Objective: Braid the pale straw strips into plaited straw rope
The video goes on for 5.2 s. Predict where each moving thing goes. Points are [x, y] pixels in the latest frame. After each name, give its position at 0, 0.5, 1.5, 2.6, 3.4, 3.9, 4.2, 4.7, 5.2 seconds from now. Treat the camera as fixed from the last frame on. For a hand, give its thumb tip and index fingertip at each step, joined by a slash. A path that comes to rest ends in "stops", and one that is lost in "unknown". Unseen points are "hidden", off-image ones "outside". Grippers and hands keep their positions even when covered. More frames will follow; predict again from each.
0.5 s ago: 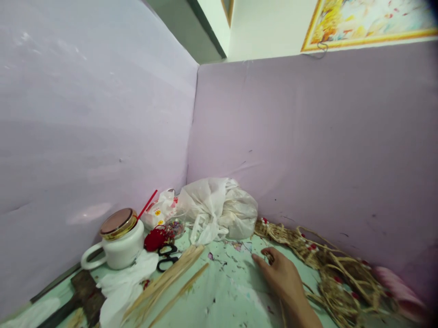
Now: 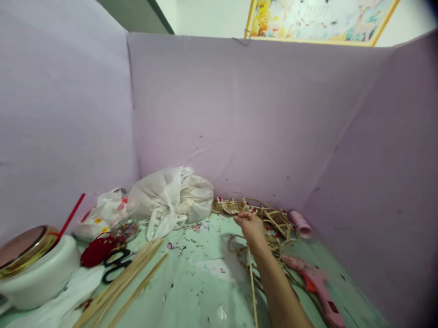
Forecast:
plaited straw rope with loose ends: [253, 284] [205, 287] [181, 265] [180, 256] [217, 243] [221, 237] [221, 239] [221, 240] [222, 244]
right hand: [236, 216]/[238, 218] [226, 214]/[221, 220] [172, 246]/[172, 270] [179, 254]/[184, 261] [221, 238]/[218, 242] [224, 227]/[220, 229] [224, 229]/[222, 234] [228, 246]/[224, 235] [236, 271]/[227, 266]

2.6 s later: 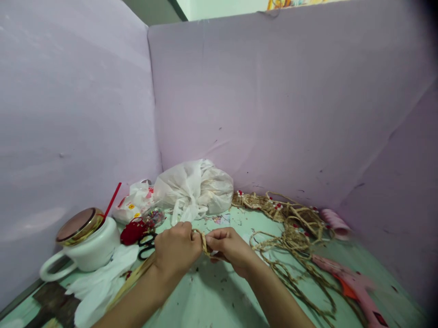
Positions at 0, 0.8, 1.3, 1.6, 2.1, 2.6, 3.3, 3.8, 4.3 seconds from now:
plaited straw rope with loose ends: [204, 243] [238, 235] [241, 230] [242, 231] [242, 233] [243, 236] stops
left hand: [190, 231]/[187, 236] [230, 244]/[230, 246] [236, 232]/[234, 232] [237, 236]/[233, 235] [237, 238]/[235, 239] [234, 236]/[234, 241] [238, 244]/[236, 243] [242, 237]/[233, 235] [241, 237]/[234, 234]
right hand: [204, 241]/[208, 248] [242, 230]/[239, 234] [244, 220]/[241, 222] [244, 222]/[242, 226] [249, 239]/[245, 228] [258, 263]/[248, 258] [266, 237]/[257, 231] [259, 260]/[252, 265] [247, 236]/[245, 235]

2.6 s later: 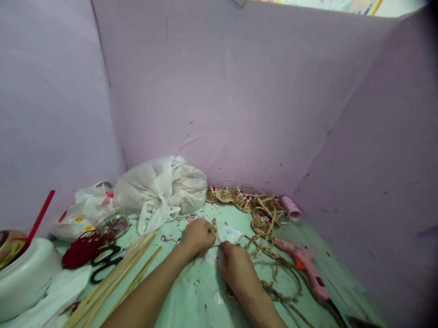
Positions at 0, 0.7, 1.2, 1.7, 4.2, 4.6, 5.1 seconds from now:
left hand: [208, 235]/[208, 239] [212, 242]/[209, 241] [215, 235]/[206, 235] [214, 235]/[207, 234] [218, 229]/[216, 232] [217, 237]/[210, 238] [215, 238]/[210, 239]
right hand: [231, 257]/[221, 254] [238, 230]/[230, 226] [231, 256]/[224, 261] [220, 233]/[218, 233] [211, 210]/[212, 214] [226, 238]/[219, 234] [217, 236]/[216, 239]

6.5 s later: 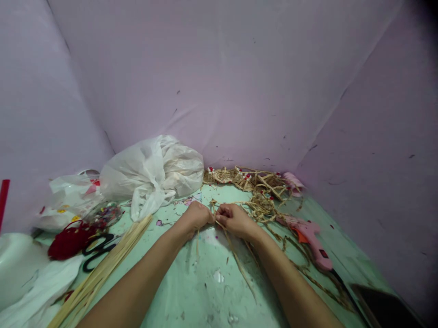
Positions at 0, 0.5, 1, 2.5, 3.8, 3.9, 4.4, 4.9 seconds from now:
left hand: [213, 221]/[210, 221] [213, 220]/[214, 221] [214, 220]/[210, 222] [226, 242]/[233, 238] [210, 233]/[211, 233] [210, 233]/[211, 234] [214, 224]/[217, 227] [214, 225]/[215, 227]
right hand: [217, 219]/[217, 221] [216, 217]/[220, 217] [214, 220]/[219, 218] [217, 218]/[219, 218] [217, 221]/[217, 223] [216, 221]/[217, 221] [219, 226]/[216, 220] [221, 228]/[222, 231]

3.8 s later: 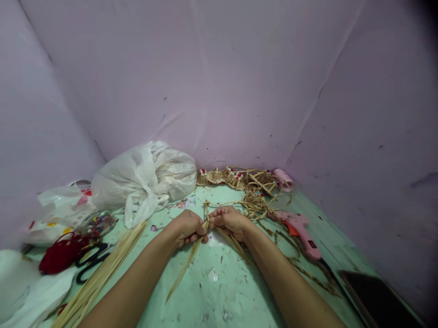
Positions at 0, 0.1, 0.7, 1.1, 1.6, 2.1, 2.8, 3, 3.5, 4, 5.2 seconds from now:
left hand: [203, 234]/[204, 235] [204, 234]/[205, 235] [208, 225]/[210, 228] [208, 226]/[208, 229] [206, 226]/[207, 227] [206, 229]/[207, 233] [212, 233]/[213, 233] [213, 233]/[212, 236] [210, 227]/[213, 229] [209, 228]/[205, 227] [200, 232]/[202, 234]
right hand: [210, 223]/[211, 224] [210, 222]/[210, 222] [212, 227]/[210, 222] [215, 228]/[216, 231] [217, 216]/[217, 220] [210, 225]/[213, 225] [213, 225]/[213, 223] [213, 226]/[213, 225] [211, 224]/[212, 223] [219, 230]/[218, 233] [209, 229]/[212, 231]

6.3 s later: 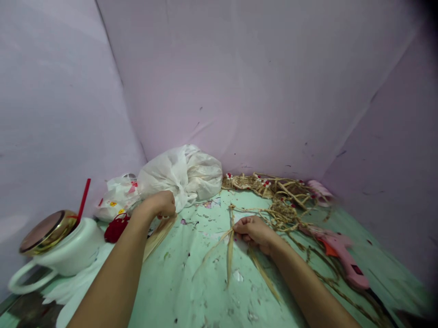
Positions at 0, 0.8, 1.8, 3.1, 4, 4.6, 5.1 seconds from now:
single pale straw strip: [155, 241] [198, 261] [213, 262] [228, 265] [263, 275] stops
left hand: [170, 216]/[170, 216] [224, 231]/[223, 230] [227, 229]/[228, 236] [229, 228]/[228, 231] [235, 228]/[230, 230] [235, 229]/[228, 227] [231, 229]/[226, 226]
right hand: [233, 229]/[237, 233] [233, 228]/[236, 231] [235, 227]/[236, 229] [232, 226]/[234, 228] [238, 233]/[236, 226] [241, 231]/[242, 232] [239, 240]/[237, 245]

